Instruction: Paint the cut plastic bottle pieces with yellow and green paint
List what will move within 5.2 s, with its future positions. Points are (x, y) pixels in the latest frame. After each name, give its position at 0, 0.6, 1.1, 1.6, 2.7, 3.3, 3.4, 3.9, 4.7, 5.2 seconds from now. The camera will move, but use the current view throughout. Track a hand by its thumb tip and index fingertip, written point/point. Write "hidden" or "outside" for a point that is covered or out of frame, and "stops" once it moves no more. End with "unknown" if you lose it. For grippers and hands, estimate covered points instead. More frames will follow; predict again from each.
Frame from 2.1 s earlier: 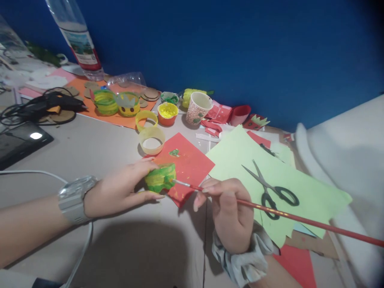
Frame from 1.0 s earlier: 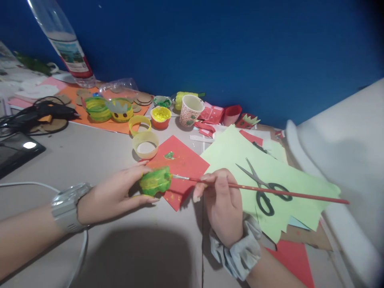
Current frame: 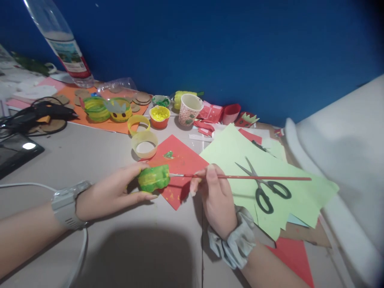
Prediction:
green painted plastic bottle piece: (154, 178) (153, 178) (153, 177) (151, 181) (149, 188) (149, 187) stops
long red paintbrush: (239, 177) (234, 175) (241, 177) (251, 179) (240, 183) (233, 177) (234, 178) (243, 182) (233, 175) (230, 173)
left hand: (155, 194)/(156, 177) (155, 194)/(156, 174) (154, 193)/(157, 172) (148, 203)/(153, 165) (148, 212)/(155, 178) (150, 209)/(157, 179) (150, 208)/(157, 178) (150, 209)/(159, 183) (150, 207)/(157, 178) (152, 208)/(160, 177)
right hand: (212, 165)/(200, 175) (213, 162)/(199, 173) (215, 163)/(203, 175) (223, 161)/(209, 171) (205, 173)/(195, 183) (208, 167)/(198, 179) (205, 170)/(196, 182) (210, 171)/(200, 183) (210, 165)/(201, 178) (205, 165)/(196, 176)

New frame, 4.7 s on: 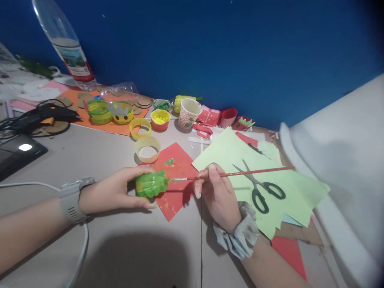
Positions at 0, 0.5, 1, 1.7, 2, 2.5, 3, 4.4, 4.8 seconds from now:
long red paintbrush: (231, 174) (228, 173) (227, 172) (230, 173) (242, 174) (230, 173) (224, 175) (235, 177) (231, 176)

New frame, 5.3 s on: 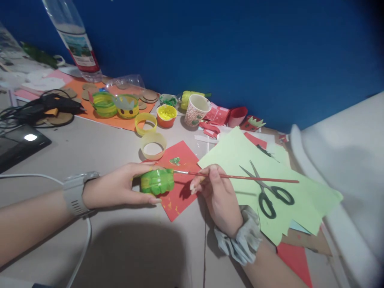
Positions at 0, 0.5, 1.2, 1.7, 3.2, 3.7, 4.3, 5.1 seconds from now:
green painted plastic bottle piece: (157, 182) (157, 183) (149, 179) (154, 179) (157, 178) (152, 179) stops
long red paintbrush: (234, 177) (236, 179) (233, 192) (231, 178) (235, 178) (243, 190) (236, 180) (241, 177)
paint-stained red paper square: (177, 179) (177, 179) (172, 175) (173, 175) (167, 170) (167, 165) stops
left hand: (159, 202)/(168, 179) (158, 204)/(160, 171) (161, 194)/(157, 172) (163, 197)/(162, 171) (166, 195)/(159, 167) (163, 196)/(158, 168) (164, 193)/(159, 171) (163, 189)/(160, 167)
right hand: (213, 165)/(203, 176) (220, 168)/(208, 180) (205, 181)/(194, 185) (212, 168)/(205, 179) (219, 167)/(211, 180) (207, 177)/(201, 188) (204, 171)/(199, 186) (210, 166)/(206, 180)

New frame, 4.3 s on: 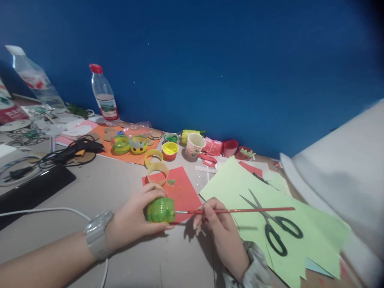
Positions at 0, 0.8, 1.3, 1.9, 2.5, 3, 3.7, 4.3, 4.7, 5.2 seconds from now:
long red paintbrush: (232, 210) (237, 208) (225, 208) (229, 205) (228, 206) (227, 204) (228, 207) (232, 206) (245, 214) (244, 227)
left hand: (171, 225)/(166, 203) (170, 221)/(167, 199) (169, 220)/(166, 198) (168, 213)/(164, 193) (166, 211)/(161, 192) (167, 213)/(162, 193) (166, 214)/(161, 193) (167, 215)/(161, 193) (167, 215)/(161, 193) (170, 225)/(172, 198)
right hand: (204, 203)/(202, 218) (210, 198)/(208, 211) (210, 197)/(208, 208) (211, 196)/(210, 208) (207, 198)/(206, 209) (213, 196)/(210, 206) (211, 197)/(207, 207) (213, 196)/(210, 207) (214, 199)/(211, 210) (207, 210)/(203, 221)

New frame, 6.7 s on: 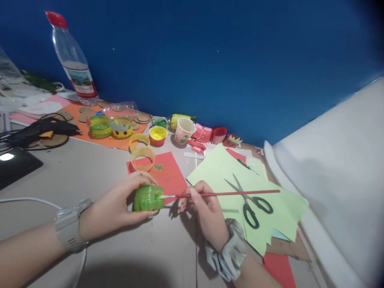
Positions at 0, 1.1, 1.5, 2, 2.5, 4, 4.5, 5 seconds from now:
green painted plastic bottle piece: (149, 198) (148, 199) (147, 194) (148, 194) (147, 193) (148, 195) (147, 189) (141, 190)
long red paintbrush: (219, 194) (228, 197) (224, 192) (214, 193) (216, 188) (218, 190) (221, 200) (219, 201)
left hand: (155, 208)/(154, 191) (155, 209)/(154, 191) (154, 205)/(150, 185) (152, 204)/(150, 185) (151, 204)/(150, 187) (154, 203)/(153, 187) (154, 200)/(153, 180) (152, 200)/(147, 181)
right hand: (192, 187)/(191, 197) (194, 186)/(191, 197) (196, 183)/(194, 195) (197, 184)/(192, 193) (195, 183)/(192, 193) (197, 182)/(193, 190) (193, 189)/(189, 199) (191, 192)/(184, 199)

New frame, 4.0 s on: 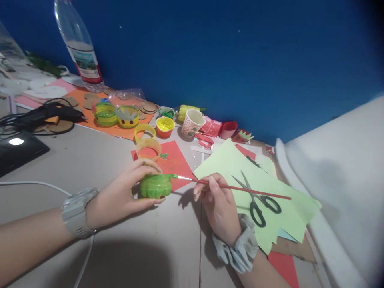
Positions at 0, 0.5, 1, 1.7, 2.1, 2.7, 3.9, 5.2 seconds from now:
green painted plastic bottle piece: (155, 186) (154, 180) (148, 181) (151, 181) (152, 182) (152, 183) (157, 184) (157, 187)
long red paintbrush: (230, 186) (233, 197) (231, 198) (246, 202) (255, 222) (253, 231) (232, 189) (235, 189)
left hand: (161, 195)/(161, 178) (162, 191)/(160, 171) (159, 191)/(154, 172) (162, 189)/(156, 172) (160, 189)/(156, 173) (161, 189)/(157, 173) (162, 196)/(156, 178) (163, 199)/(163, 181)
right hand: (208, 176)/(202, 185) (202, 183)/(198, 193) (200, 186)/(193, 193) (203, 188)/(197, 195) (203, 192)/(196, 196) (199, 197)/(192, 197) (205, 178)/(203, 188) (208, 179)/(204, 190)

